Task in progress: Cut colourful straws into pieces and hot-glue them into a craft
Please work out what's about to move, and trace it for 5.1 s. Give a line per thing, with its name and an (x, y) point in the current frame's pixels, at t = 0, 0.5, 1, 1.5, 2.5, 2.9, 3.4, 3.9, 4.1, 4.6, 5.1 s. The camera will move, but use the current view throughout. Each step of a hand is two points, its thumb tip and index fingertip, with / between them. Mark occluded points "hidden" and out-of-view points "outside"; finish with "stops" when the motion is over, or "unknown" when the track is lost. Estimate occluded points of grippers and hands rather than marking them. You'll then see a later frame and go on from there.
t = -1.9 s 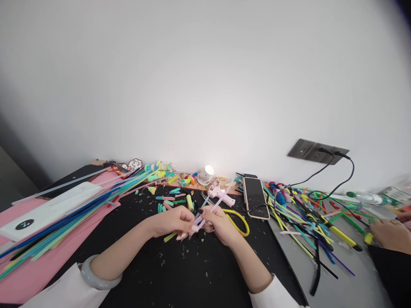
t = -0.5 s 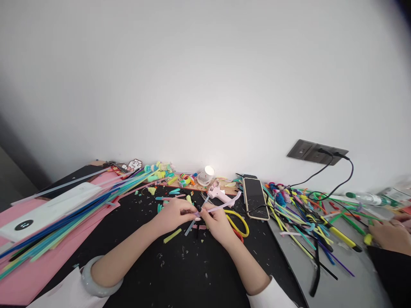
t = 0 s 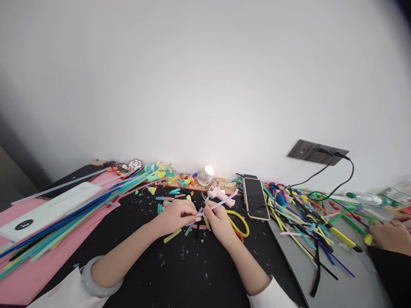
light purple pipe-cleaner straw: (200, 216) (197, 223) (196, 229) (196, 227) (196, 207) (196, 205) (194, 203) (191, 200) (189, 196) stops
left hand: (199, 217)/(193, 226) (202, 225)/(198, 226) (204, 231)/(195, 231) (204, 227)/(192, 228) (196, 203)/(193, 202) (195, 199)/(188, 201) (194, 196)/(187, 199) (198, 202)/(198, 208) (195, 197)/(194, 205) stops
right hand: (203, 204)/(209, 216) (204, 204)/(210, 216) (197, 209)/(205, 222) (198, 209)/(205, 220) (205, 204)/(209, 215) (205, 204)/(206, 211) (200, 207)/(201, 207) (198, 207)/(200, 208) (198, 207)/(198, 206) (194, 210)/(198, 214) (192, 212)/(195, 216)

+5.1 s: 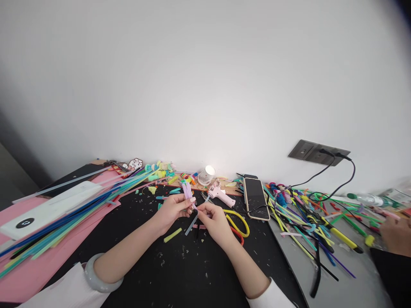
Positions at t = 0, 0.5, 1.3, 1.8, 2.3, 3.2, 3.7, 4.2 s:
light purple pipe-cleaner straw: (189, 194) (194, 200) (192, 200) (197, 219) (196, 220) (201, 203) (195, 199) (181, 189)
scissors with red and yellow handles: (233, 222) (233, 222) (233, 222) (233, 222) (233, 222) hidden hidden (222, 218)
left hand: (198, 199)/(193, 206) (200, 210)/(193, 215) (199, 208)/(191, 215) (199, 234)/(190, 237) (197, 230)/(189, 234) (195, 205)/(193, 214) (199, 200)/(200, 205) (187, 187)/(184, 190)
right hand: (193, 212)/(195, 216) (205, 202)/(208, 213) (211, 200)/(213, 213) (202, 206)/(209, 220) (202, 210)/(210, 221) (208, 200)/(210, 213) (199, 206)/(197, 216) (222, 213)/(225, 207)

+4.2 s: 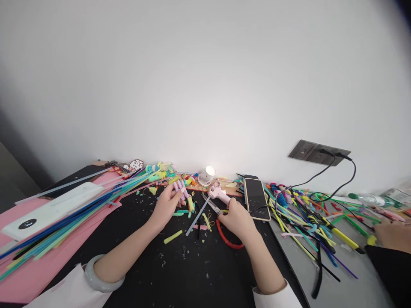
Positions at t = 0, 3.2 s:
left hand: (188, 188)/(184, 190) (196, 199)/(191, 199)

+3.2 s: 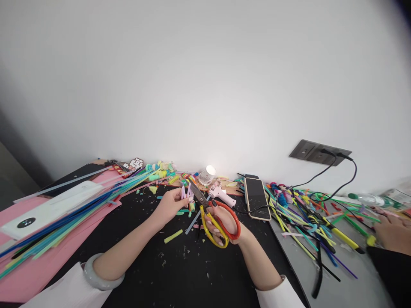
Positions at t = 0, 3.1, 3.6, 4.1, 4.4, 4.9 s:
light purple pipe-cleaner straw: (187, 193) (185, 190) (187, 191) (187, 190) (186, 188) (177, 183)
scissors with red and yellow handles: hidden hidden hidden (205, 213) (216, 203) (215, 213)
left hand: (197, 199)/(191, 199) (188, 192)/(187, 202) (188, 195)/(186, 207) (187, 194)/(185, 206) (186, 192)/(186, 201) (178, 188)/(178, 189)

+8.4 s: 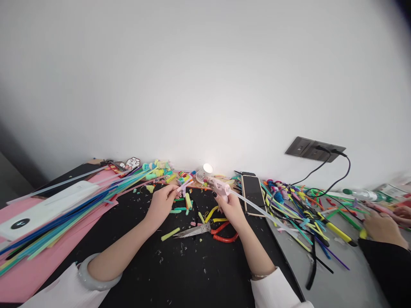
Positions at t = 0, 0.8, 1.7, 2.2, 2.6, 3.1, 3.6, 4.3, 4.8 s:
pink hot glue gun: (218, 185) (213, 193) (213, 192) (214, 190) (213, 192) (211, 193) (213, 192) (211, 194) (215, 189)
right hand: (215, 195)/(215, 196) (207, 200)/(209, 205) (208, 199)/(211, 207) (211, 198)/(212, 206) (208, 199)/(209, 205) (206, 201)/(205, 204) (207, 199)/(210, 206) (206, 201)/(207, 206) (211, 196)/(214, 204)

